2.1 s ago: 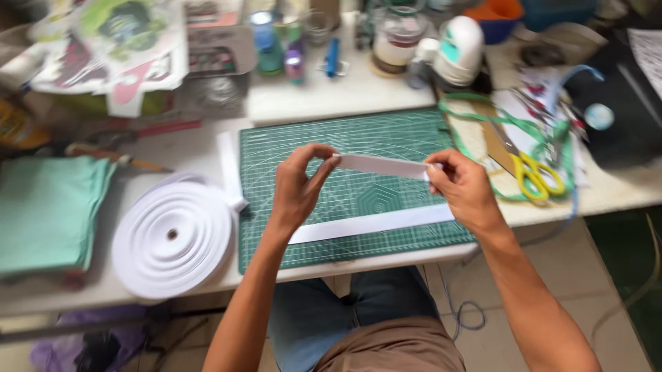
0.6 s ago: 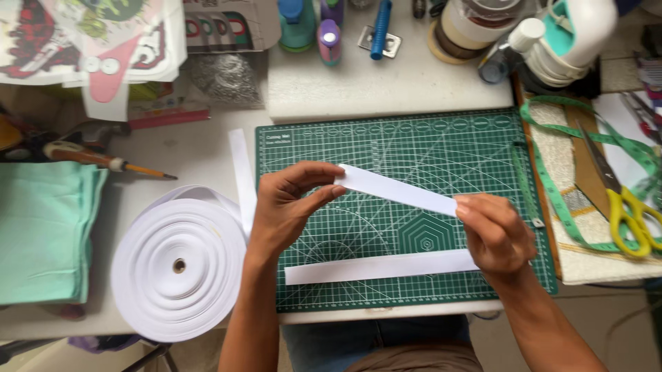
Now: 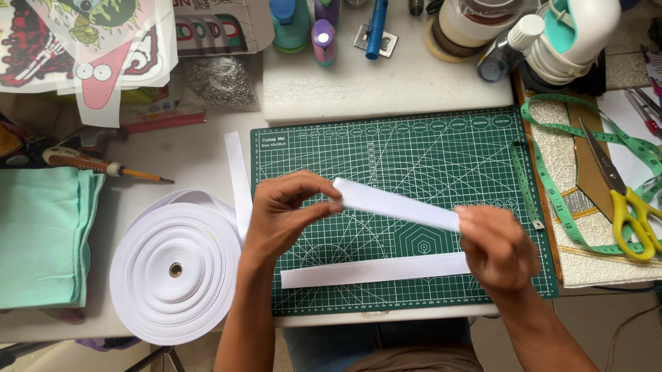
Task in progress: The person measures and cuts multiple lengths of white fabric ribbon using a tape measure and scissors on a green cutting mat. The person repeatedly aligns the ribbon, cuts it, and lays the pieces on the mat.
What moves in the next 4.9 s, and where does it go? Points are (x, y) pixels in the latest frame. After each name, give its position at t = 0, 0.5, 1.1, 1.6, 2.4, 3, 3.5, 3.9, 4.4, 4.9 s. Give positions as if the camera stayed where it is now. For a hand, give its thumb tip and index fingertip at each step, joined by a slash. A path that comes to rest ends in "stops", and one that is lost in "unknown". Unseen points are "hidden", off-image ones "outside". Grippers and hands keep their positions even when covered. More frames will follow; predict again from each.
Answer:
white ribbon strip: (396, 206) (395, 189) (416, 198) (415, 198) (409, 205) stops
left hand: (337, 203)/(339, 193) (340, 177)/(345, 166) (362, 191)/(364, 187) (359, 197)/(362, 190) (350, 205)/(352, 194) stops
right hand: (454, 225)/(464, 217) (445, 194)/(438, 187) (467, 197)/(467, 178) (470, 197)/(478, 174) (464, 202)/(473, 179) (469, 204)/(480, 178) stops

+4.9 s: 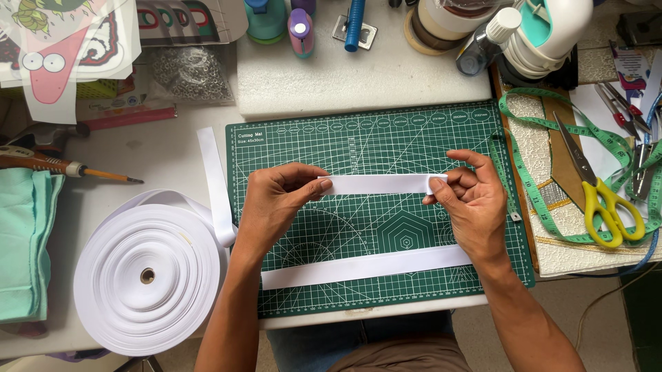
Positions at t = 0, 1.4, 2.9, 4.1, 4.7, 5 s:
white ribbon strip: (381, 184) (402, 200) outside outside outside (336, 335)
left hand: (324, 182)/(327, 174) (293, 191)/(290, 175) (272, 346)/(275, 320) outside outside/(272, 362) outside/(272, 343)
right hand: (435, 182)/(448, 155) (450, 212)/(448, 201) unknown

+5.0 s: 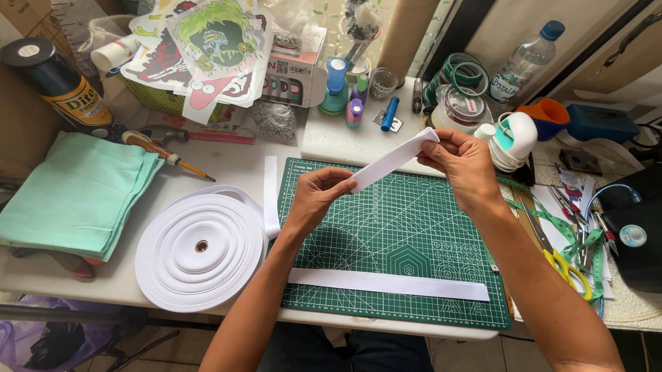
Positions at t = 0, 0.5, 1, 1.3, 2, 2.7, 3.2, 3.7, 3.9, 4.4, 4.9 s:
white ribbon strip: (391, 161) (391, 165) (383, 166) (381, 164) (385, 195) (443, 251) (457, 280) (434, 277) (432, 278) (424, 261) (424, 261)
left hand: (355, 182)/(357, 175) (358, 184)/(359, 178) (339, 172)/(342, 162) (336, 170)/(339, 158) (341, 192)/(344, 183) (427, 244)/(420, 237) (401, 274)/(389, 274) (372, 263)/(368, 255) (370, 255)/(365, 245) (359, 266)/(350, 253) (387, 274)/(369, 254)
right hand: (427, 143)/(422, 134) (429, 146)/(422, 140) (428, 155)/(426, 149) (428, 155)/(426, 149) (436, 206)/(431, 191) (538, 273)/(534, 274) (561, 281)/(557, 286) (521, 286)/(524, 286) (522, 286)/(530, 281) (528, 277)/(529, 271) (507, 269)/(507, 259)

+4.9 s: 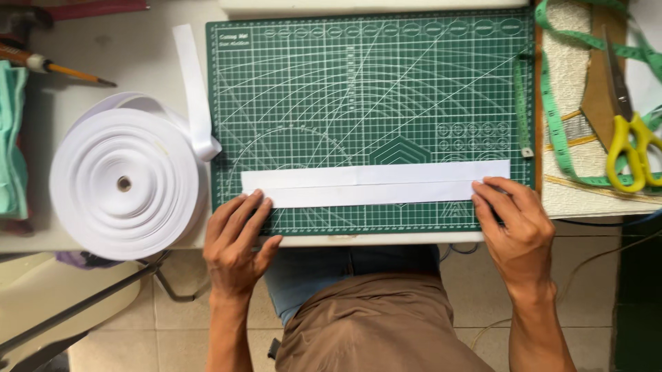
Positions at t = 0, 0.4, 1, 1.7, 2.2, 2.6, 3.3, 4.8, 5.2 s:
roll of white ribbon: (124, 184) (124, 184) (124, 184) (124, 184) (124, 184) (124, 184) (143, 177) (115, 194) (117, 192)
left hand: (285, 230)/(266, 200) (293, 241)/(267, 202) (266, 238)/(248, 194) (239, 242)/(231, 194) (218, 182)/(192, 162) (156, 150)/(134, 119) (164, 188)/(150, 155) (170, 146)/(175, 132) (208, 110)/(207, 108)
right hand: (475, 197)/(478, 183) (519, 196)/(524, 177) (491, 196)/(502, 178) (487, 192)/(502, 176) (497, 193)/(512, 173) (396, 227)/(389, 194) (312, 218)/(316, 206) (405, 134)/(411, 113) (459, 98)/(462, 92)

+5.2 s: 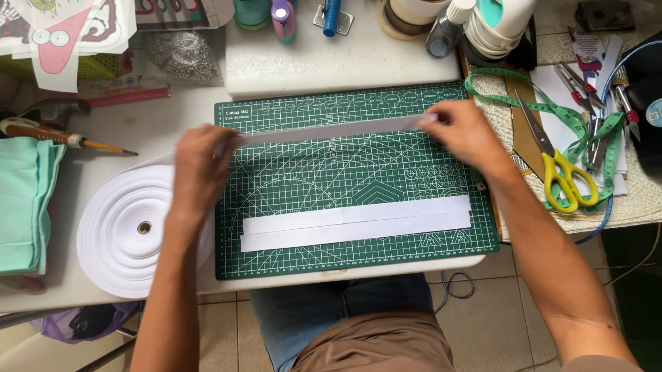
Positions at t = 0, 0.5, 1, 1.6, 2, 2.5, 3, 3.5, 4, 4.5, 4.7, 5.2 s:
roll of white ribbon: (144, 227) (111, 217) (111, 203) stops
left hand: (241, 139)/(239, 139) (231, 143)/(219, 151) (231, 97)/(221, 103) (215, 81)/(208, 83) (217, 68)/(212, 72) (219, 66)/(207, 64) (209, 64)/(208, 60) (199, 58)/(194, 50) (199, 38)/(192, 33) (186, 15)/(182, 7) outside outside
right hand: (420, 124)/(422, 121) (425, 120)/(421, 120) (421, 91)/(430, 81) (407, 70)/(402, 59) (402, 71)/(397, 51) (398, 69)/(397, 50) (394, 66)/(394, 50) (384, 52)/(386, 43) (386, 31)/(388, 27) (378, 16)/(382, 15) outside outside

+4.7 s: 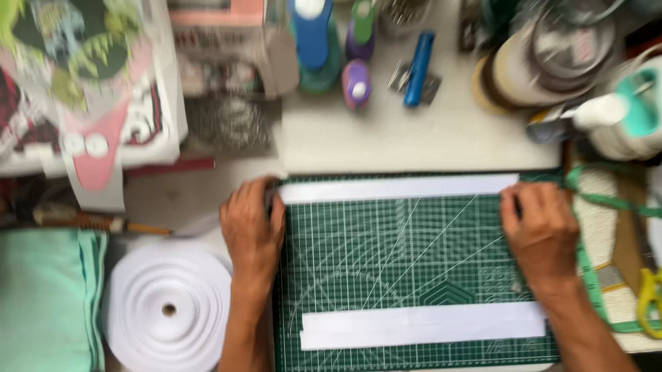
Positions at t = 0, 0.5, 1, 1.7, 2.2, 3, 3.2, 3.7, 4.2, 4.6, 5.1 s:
yellow-handled scissors: (651, 295) (651, 295) (651, 295) (651, 295) (608, 251) (564, 362) (450, 332) (456, 320) (455, 316) (452, 315) (449, 312)
left hand: (277, 195)/(275, 183) (233, 184)/(226, 177) (257, 250)/(248, 230) outside outside outside outside outside outside outside outside
right hand: (505, 197)/(513, 200) (539, 206)/(546, 195) (605, 253)/(606, 240) outside outside outside outside outside outside outside outside

